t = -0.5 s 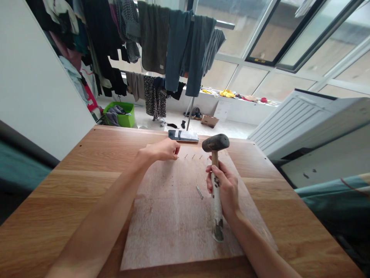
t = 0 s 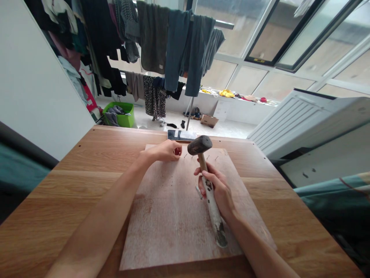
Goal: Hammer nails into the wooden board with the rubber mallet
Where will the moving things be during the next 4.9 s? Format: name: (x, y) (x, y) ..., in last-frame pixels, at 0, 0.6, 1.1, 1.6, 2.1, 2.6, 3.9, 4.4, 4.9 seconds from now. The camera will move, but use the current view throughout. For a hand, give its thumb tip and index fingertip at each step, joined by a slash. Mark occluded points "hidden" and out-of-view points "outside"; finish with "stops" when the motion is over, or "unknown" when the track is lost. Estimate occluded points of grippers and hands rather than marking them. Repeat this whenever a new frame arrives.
black rubber mallet: (208, 186) (200, 188) (201, 187) (221, 178) (217, 180) (215, 180) (200, 186) (193, 186) (192, 186)
small metal nail: (198, 192) hidden hidden (201, 195) (185, 167) (173, 145) (171, 155) stops
small metal nail: (199, 192) hidden hidden (201, 196) (187, 173) (182, 171) stops
left hand: (177, 158)/(178, 158) (177, 158)/(179, 158) (178, 159)/(180, 156) (197, 194)/(203, 192) (182, 174)/(183, 174) (171, 150)/(175, 149) (171, 156)/(174, 154) stops
right hand: (203, 170)/(197, 170) (195, 173)/(188, 161) (196, 171)/(190, 161) (223, 164)/(221, 155) (218, 164)/(216, 155) (214, 165)/(211, 155) (195, 172)/(191, 158) (187, 172)/(183, 158) (185, 173)/(181, 160)

